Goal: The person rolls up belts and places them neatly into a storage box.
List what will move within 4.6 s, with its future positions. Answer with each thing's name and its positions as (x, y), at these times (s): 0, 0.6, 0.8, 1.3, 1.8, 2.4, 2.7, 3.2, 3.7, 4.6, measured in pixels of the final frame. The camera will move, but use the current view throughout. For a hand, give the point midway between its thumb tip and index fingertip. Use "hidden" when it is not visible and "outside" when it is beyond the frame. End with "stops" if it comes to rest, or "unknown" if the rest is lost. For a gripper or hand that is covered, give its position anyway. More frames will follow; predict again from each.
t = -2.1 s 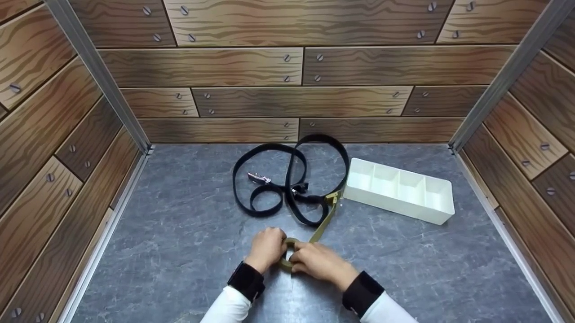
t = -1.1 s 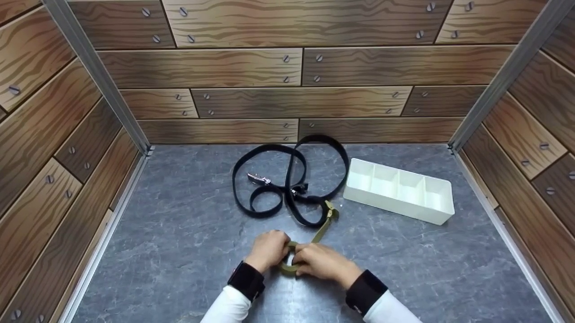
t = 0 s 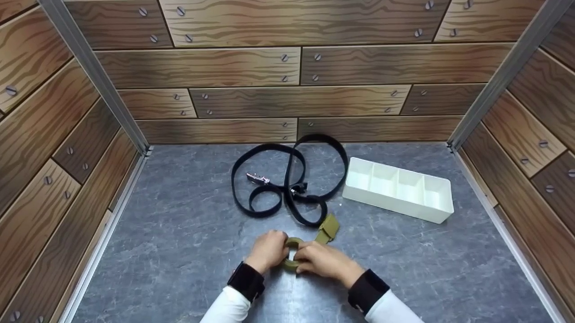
olive canvas belt: (292, 253) (291, 254) (291, 251) (291, 249) (294, 249) (296, 248) (298, 245) (306, 230) (308, 223) (304, 228)
left hand: (294, 250) (293, 248) (291, 248) (291, 246) (294, 244) (298, 245) (301, 241) (309, 231) (309, 229) (306, 227)
right hand: (304, 270) (302, 269) (302, 266) (305, 264) (307, 266) (308, 264) (309, 255) (314, 230) (327, 207) (319, 227)

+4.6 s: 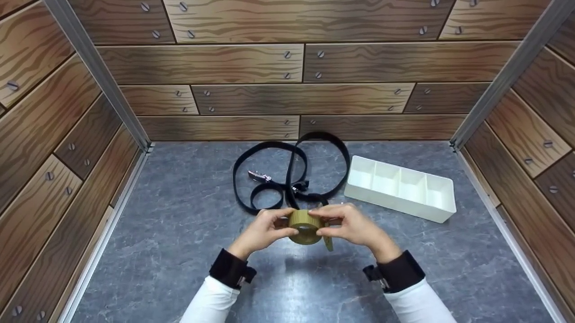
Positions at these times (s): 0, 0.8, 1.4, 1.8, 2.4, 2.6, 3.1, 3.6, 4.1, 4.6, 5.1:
olive canvas belt: (305, 226) (308, 231) (355, 204) (405, 171) (412, 173) (411, 176) (409, 179) (410, 179) (411, 179) (413, 185) (413, 185)
left hand: (308, 225) (313, 230) (293, 239) (286, 243) (287, 239) (287, 239) (287, 240) (288, 240) (287, 241) (289, 223) (282, 224)
right hand: (321, 226) (320, 231) (367, 204) (415, 169) (421, 172) (419, 176) (413, 184) (415, 183) (414, 182) (358, 196) (321, 226)

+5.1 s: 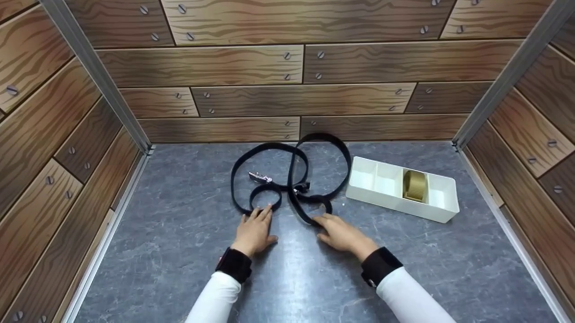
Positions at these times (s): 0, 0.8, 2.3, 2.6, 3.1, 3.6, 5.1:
black belt with dark buckle: (319, 183) (320, 190) (317, 188) (317, 188) (312, 191) (304, 196) (303, 207)
black belt with silver buckle: (263, 180) (247, 179) (240, 179) (234, 180) (230, 182) stops
left hand: (283, 227) (254, 216) (259, 212) (249, 214) (246, 213) (292, 218) (296, 229)
right hand: (323, 228) (348, 236) (346, 225) (347, 223) (325, 238) (301, 252) (320, 253)

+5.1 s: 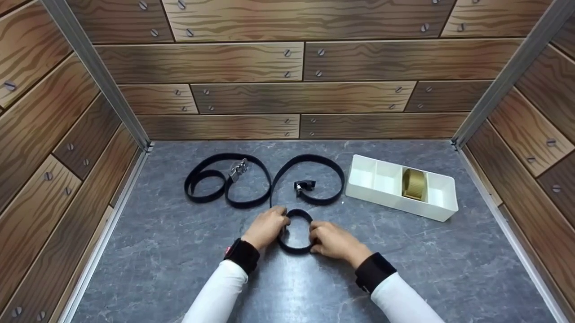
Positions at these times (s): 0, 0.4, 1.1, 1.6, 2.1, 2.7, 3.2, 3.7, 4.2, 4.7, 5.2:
left hand: (295, 227) (300, 231) (306, 237) (303, 239) (302, 235) (289, 229) (284, 237) (288, 236) stops
right hand: (319, 250) (316, 248) (312, 237) (312, 242) (311, 236) (311, 240) (306, 253) (301, 252) (304, 236) stops

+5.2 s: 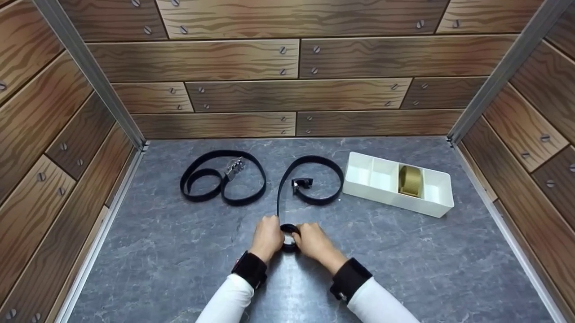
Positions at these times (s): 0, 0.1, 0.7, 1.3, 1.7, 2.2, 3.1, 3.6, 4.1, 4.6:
left hand: (287, 232) (287, 232) (287, 233) (290, 231) (295, 234) (291, 234) (275, 228) (263, 224) (273, 227) (274, 230)
right hand: (303, 238) (305, 239) (306, 235) (305, 234) (302, 233) (306, 234) (328, 220) (358, 216) (298, 226) (291, 231)

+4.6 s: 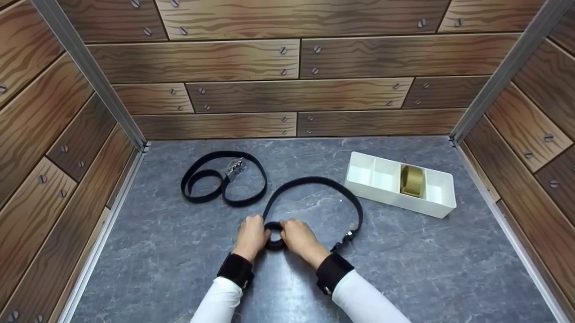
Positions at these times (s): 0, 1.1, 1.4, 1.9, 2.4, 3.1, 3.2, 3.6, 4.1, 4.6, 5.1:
left hand: (275, 232) (281, 233) (281, 233) (281, 230) (283, 230) (286, 231) stops
right hand: (292, 232) (295, 231) (297, 236) (296, 226) (298, 227) (301, 227) (300, 226) (303, 225) (300, 226) (304, 227) (301, 222)

